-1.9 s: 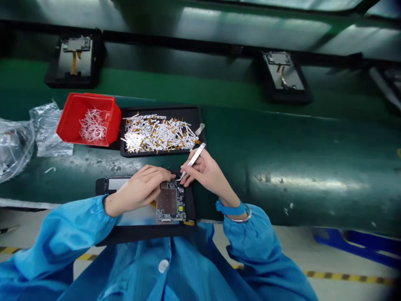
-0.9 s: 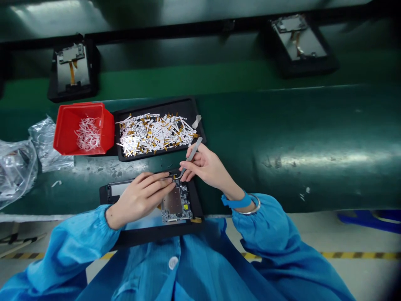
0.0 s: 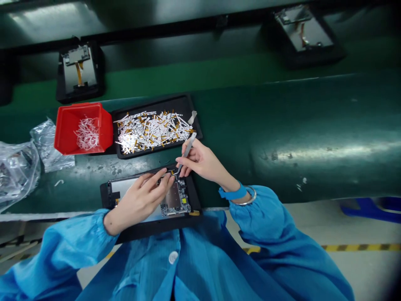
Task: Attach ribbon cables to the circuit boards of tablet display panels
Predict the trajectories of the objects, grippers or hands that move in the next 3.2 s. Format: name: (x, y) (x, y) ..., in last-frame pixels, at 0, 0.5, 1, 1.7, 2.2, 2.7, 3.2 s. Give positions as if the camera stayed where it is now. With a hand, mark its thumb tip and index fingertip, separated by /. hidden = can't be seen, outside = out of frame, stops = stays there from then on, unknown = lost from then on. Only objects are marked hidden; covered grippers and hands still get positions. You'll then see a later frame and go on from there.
metal tweezers: (187, 151) (218, 220) (195, 232) (194, 234) (194, 234) (192, 231) (196, 225)
tablet display panel on black tray: (150, 201) (147, 204) (142, 208) (141, 203) (142, 199) stops
left hand: (161, 192)/(173, 180) (181, 213)/(177, 198) (174, 202)/(170, 201) (162, 196)/(160, 197) (163, 194)/(161, 195) (163, 194)/(162, 195) (164, 207)/(175, 206)
right hand: (173, 161)/(184, 154) (207, 214)/(209, 215) (190, 221)/(183, 223) (188, 220)/(184, 221) (187, 219)/(184, 222) (185, 218)/(184, 219) (185, 216)/(185, 216)

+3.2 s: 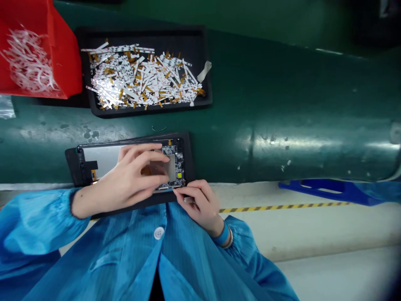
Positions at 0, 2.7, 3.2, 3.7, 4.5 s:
metal tweezers: (189, 200) (266, 146) hidden hidden hidden
tablet display panel on black tray: (130, 172) outside stops
tablet display panel on black tray: hidden hidden outside (127, 198) (133, 190)
right hand: (178, 191)/(177, 191) (261, 132)/(247, 136) (157, 88)/(155, 93) (140, 91)/(136, 85) (142, 84)/(138, 84)

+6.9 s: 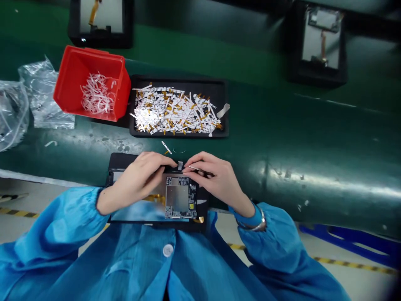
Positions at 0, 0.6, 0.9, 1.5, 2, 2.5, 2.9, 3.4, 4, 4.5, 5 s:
metal tweezers: (200, 172) (201, 164) (222, 160) (218, 155) (218, 155) (213, 155) (213, 155) (214, 155) (215, 158) (221, 162) (220, 245)
small white ribbon cable with orange tab: (178, 171) (183, 173) (185, 174) (188, 175) stops
left hand: (164, 168)/(175, 166) (171, 179)/(182, 172) (178, 176)/(188, 170) (189, 171)/(185, 171) (189, 182)/(193, 179) (179, 191)/(193, 175) (174, 190)/(185, 183) (174, 194)/(186, 184) (173, 193)/(185, 180) (171, 192)/(185, 182) (192, 216)/(191, 207)
right hand: (185, 171)/(184, 174) (191, 169)/(192, 165) (222, 145)/(214, 164) (213, 142)/(212, 155) (213, 144)/(209, 156) (195, 167)/(208, 156) (197, 165)/(210, 154) (196, 165)/(210, 156) (195, 167)/(206, 158) (206, 162)/(215, 162) (203, 233)/(203, 235)

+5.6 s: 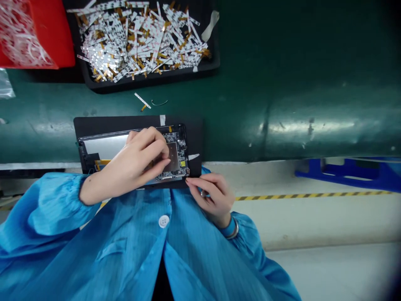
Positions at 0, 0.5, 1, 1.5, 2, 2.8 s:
metal tweezers: (204, 193) (194, 199) (190, 198) (189, 199) (186, 194) (183, 189)
right hand: (189, 181)/(186, 181) (186, 184)/(179, 182) (185, 184)/(178, 184) (185, 184)/(181, 186) (185, 181)/(181, 182) (180, 186)/(180, 181)

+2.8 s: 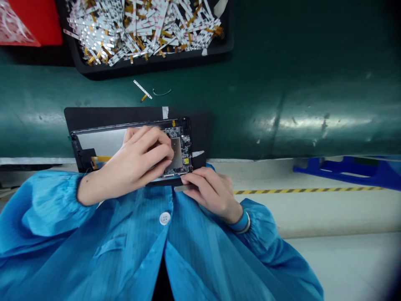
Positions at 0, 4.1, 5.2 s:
metal tweezers: (185, 188) (298, 133) hidden
right hand: (183, 185)/(183, 180) (326, 95)/(288, 107) (138, 49)/(139, 43)

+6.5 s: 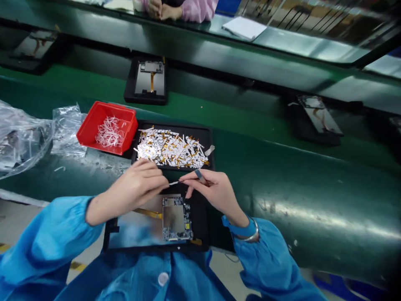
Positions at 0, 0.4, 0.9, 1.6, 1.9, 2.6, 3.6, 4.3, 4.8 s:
metal tweezers: (200, 176) (189, 191) (188, 192) (187, 192) (187, 192) (207, 171) (202, 178) (204, 178) (215, 187)
tablet display panel on black tray: (157, 222) (157, 222) (158, 217) (157, 218) (157, 218) (157, 216) (159, 217) (157, 216) (157, 213)
small white ribbon cable with orange tab: (174, 183) (174, 191) (173, 192) (171, 193) (173, 192) (176, 194) (183, 193) stops
left hand: (164, 181)/(161, 186) (123, 155)/(126, 154) (159, 188)/(167, 187) (159, 190)/(168, 187) (161, 196)/(172, 194) (167, 199)/(178, 192) (176, 194)/(183, 191) (170, 211)/(183, 201) (173, 214)/(183, 204)
right hand: (183, 181)/(180, 181) (179, 190)/(176, 192) (181, 192)/(178, 192) (182, 192)/(179, 193) (181, 193)/(177, 194) (196, 179)/(193, 184) (190, 184)/(199, 178) (189, 186)/(201, 181) (203, 190)/(209, 190)

